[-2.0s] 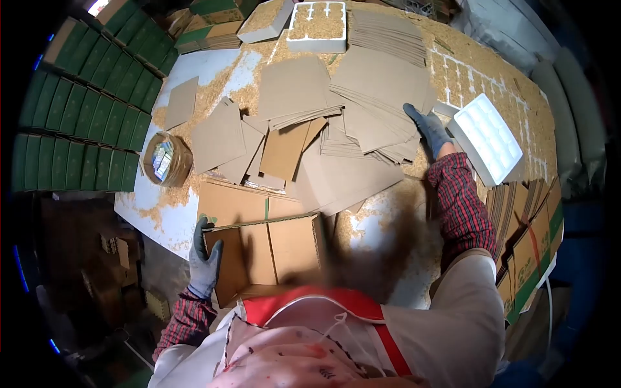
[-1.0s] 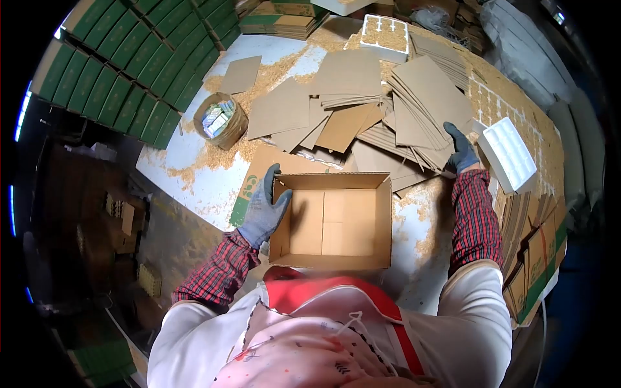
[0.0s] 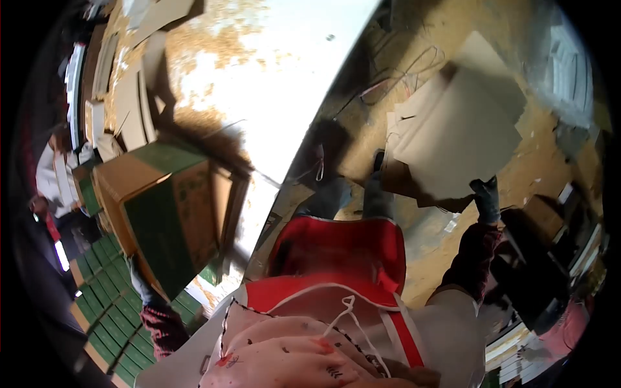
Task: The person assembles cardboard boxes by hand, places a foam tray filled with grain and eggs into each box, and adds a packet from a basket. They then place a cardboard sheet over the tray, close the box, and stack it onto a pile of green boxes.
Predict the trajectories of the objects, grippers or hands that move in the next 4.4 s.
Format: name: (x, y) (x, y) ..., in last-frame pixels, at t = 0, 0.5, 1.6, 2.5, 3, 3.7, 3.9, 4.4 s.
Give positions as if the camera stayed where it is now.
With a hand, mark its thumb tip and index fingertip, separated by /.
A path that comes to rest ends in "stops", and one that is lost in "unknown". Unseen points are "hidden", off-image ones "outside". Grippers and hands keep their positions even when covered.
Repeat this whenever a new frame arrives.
stack of cardboard sheets: (454, 131) (353, 59) (342, 58) hidden hidden hidden hidden hidden
green and brown cardboard box: (160, 213) (146, 225) (134, 222) (183, 194) (184, 198) (183, 185) (198, 210) (183, 162)
foam tray filled with grain: hidden hidden hidden hidden hidden (124, 94) (139, 158) (145, 208)
left hand: (133, 255)/(137, 248) (124, 284)/(126, 278) (120, 275)/(122, 269) (127, 246)/(121, 238) (126, 245)/(122, 241) (117, 242)/(124, 233) (115, 243)/(118, 232) (116, 244)/(125, 229)
right hand: (475, 179)/(478, 167) (360, 87)/(358, 81) (319, 82)/(318, 80) (176, 58)/(185, 47) (123, 60)/(137, 45) (74, 41)/(65, 61) (68, 118)/(71, 139) (82, 211)/(94, 189)

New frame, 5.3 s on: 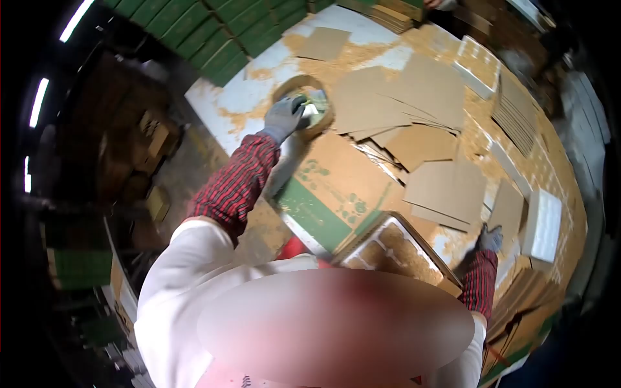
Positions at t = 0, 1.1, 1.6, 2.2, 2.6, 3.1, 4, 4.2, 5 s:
green and brown cardboard box: (398, 254) (398, 254) (410, 271) (386, 260) (244, 148) (230, 137) stops
green and brown cardboard box: (335, 192) (335, 192) (335, 192) (335, 192) (335, 192) (345, 221) (364, 260) (358, 261) (366, 209)
cardboard sheet: (506, 213) (504, 266) (403, 289) (374, 273) (242, 145) (237, 135) stops
small packet: (305, 101) (366, 200) hidden hidden hidden hidden hidden hidden hidden
left hand: (304, 108)/(302, 100) (353, 209)/(361, 200) (378, 296)/(389, 291) (358, 241)/(358, 217) (309, 204)/(303, 186) (314, 200)/(299, 166) (322, 264)/(356, 238) (336, 220)/(337, 178) (324, 158)/(347, 151)
right hand: (484, 224)/(500, 228) (477, 330)/(496, 319) (391, 322)/(388, 312) (416, 291)/(431, 277) (268, 160)/(280, 155) (397, 213)/(425, 210) (442, 256)/(479, 243) (387, 285)/(402, 261) (433, 272)/(442, 237)

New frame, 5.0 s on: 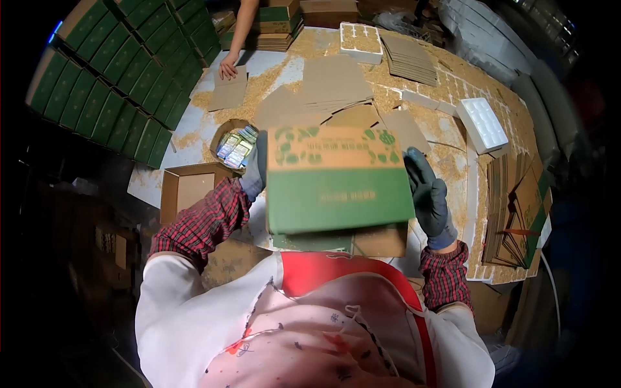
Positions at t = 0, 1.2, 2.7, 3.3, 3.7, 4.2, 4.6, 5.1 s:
green and brown cardboard box: (338, 179) (333, 201) (338, 211) (339, 207) (339, 207) (339, 207) (342, 202) (336, 200)
foam tray filled with grain: (386, 102) (384, 97) (336, 219) (335, 211) (335, 211) (335, 211) hidden hidden
cardboard sheet: hidden (383, 138) (383, 138) (383, 138) (382, 146) (332, 193) (341, 202) (328, 204)
small packet: hidden hidden hidden hidden (225, 126) (258, 138) hidden hidden
left hand: (284, 166)/(297, 154) (289, 196)/(279, 170) (292, 179)/(302, 172) (232, 135)/(231, 136) (223, 126)/(222, 126) (265, 167)/(265, 151) (338, 231)/(340, 215) (308, 204)/(296, 195)
right hand: (414, 182)/(403, 160) (387, 108)/(387, 114) (337, 197)/(328, 182) (351, 187)/(349, 175) (399, 158)/(423, 147) (394, 211)/(384, 205) (365, 241)/(365, 226) (365, 208)/(372, 201)

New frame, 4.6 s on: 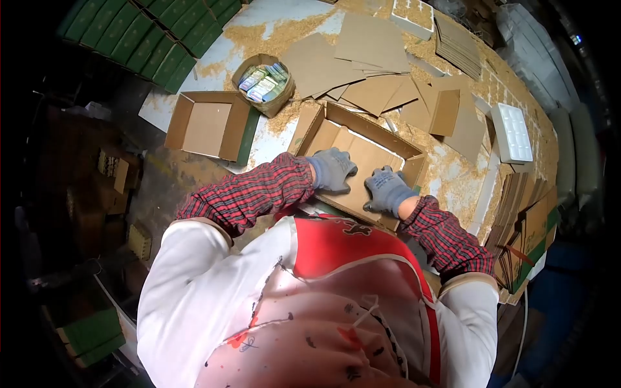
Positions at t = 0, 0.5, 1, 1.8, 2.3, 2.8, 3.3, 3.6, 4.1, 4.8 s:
green and brown cardboard box: (357, 160) (352, 157) (229, 126) (195, 95) stops
green and brown cardboard box: (330, 126) (330, 126) (330, 126) (348, 170) (360, 144) (367, 133) (382, 151) (375, 148) (353, 163) (362, 166)
foam tray filled with grain: hidden hidden hidden hidden hidden hidden hidden hidden (506, 92) (470, 77)
cardboard sheet: (357, 160) (342, 159) (225, 124) (180, 103) stops
left hand: (346, 189)/(352, 172) (322, 153)/(311, 142) (158, 129)/(176, 130) (195, 152)/(201, 157) (287, 103)/(309, 113) (348, 145)/(359, 133) (392, 186)/(408, 174) (349, 168)/(373, 166) (325, 90)/(330, 89) (355, 118)/(356, 113)
right hand: (371, 207)/(375, 192) (380, 173)/(388, 169) (255, 121)/(275, 108) (351, 155)/(378, 145) (439, 163)/(439, 167) (442, 135)/(459, 128) (418, 221)/(431, 182) (414, 185)/(423, 173) (424, 136)/(418, 135) (475, 82)/(466, 91)

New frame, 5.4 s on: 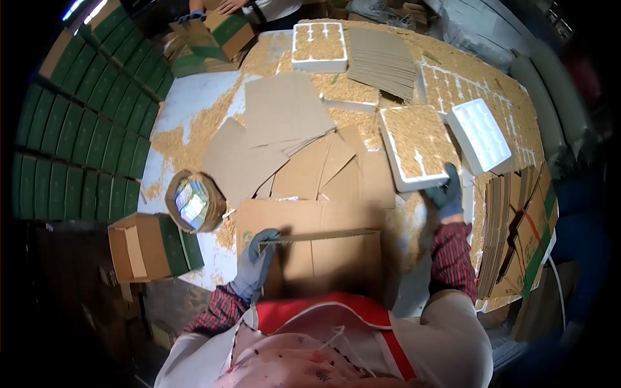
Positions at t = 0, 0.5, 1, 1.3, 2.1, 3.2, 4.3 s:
green and brown cardboard box: (322, 264) (304, 258) (294, 262) (292, 266) (325, 271) (348, 263) (334, 267)
foam tray filled with grain: (419, 145) (363, 290) (346, 284) (345, 287) (321, 283) (343, 262) hidden
cardboard sheet: hidden (397, 176) (397, 176) (397, 176) (397, 176) (441, 170) (331, 267)
left hand: (272, 248)/(275, 235) (274, 239)/(272, 226) (268, 245)/(271, 230) (270, 249)/(274, 232) (283, 265)/(275, 242) (186, 196)/(178, 191) (320, 305)/(331, 281)
right hand: (443, 170)/(437, 164) (427, 276)/(420, 258) (395, 281)/(388, 260) (392, 272)/(384, 266) (350, 280)/(375, 255) (451, 201)/(448, 196) (348, 313)/(341, 307)

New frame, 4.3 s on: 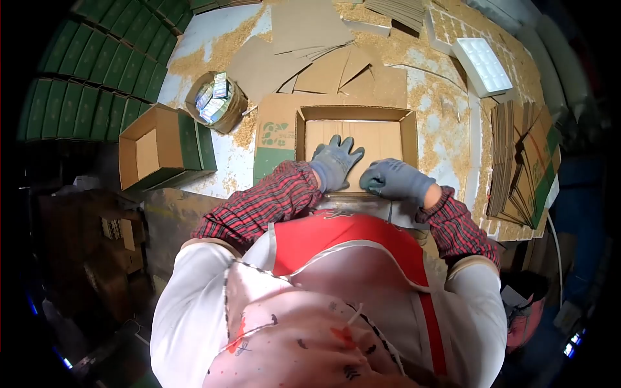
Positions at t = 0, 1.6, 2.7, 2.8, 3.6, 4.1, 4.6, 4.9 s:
green and brown cardboard box: (356, 150) (145, 145) (138, 144) stops
green and brown cardboard box: (278, 141) (278, 141) (361, 133) (359, 133) (371, 121) (355, 107) (346, 135) (340, 136)
cardboard sheet: (354, 145) (137, 146) hidden hidden hidden hidden hidden hidden
left hand: (345, 180)/(357, 153) (123, 183)/(125, 176) (301, 160)/(319, 160) (308, 146)/(338, 155) (381, 136)/(396, 119) (283, 112)/(310, 95) (301, 113)/(291, 93) (300, 113)/(291, 98)
right hand: (375, 185)/(367, 181) (174, 156)/(193, 122) (393, 89)/(420, 84) (385, 91)/(407, 82) (412, 169)/(408, 135) (434, 112)/(419, 97) (422, 54)/(415, 64) (448, 46)/(440, 58)

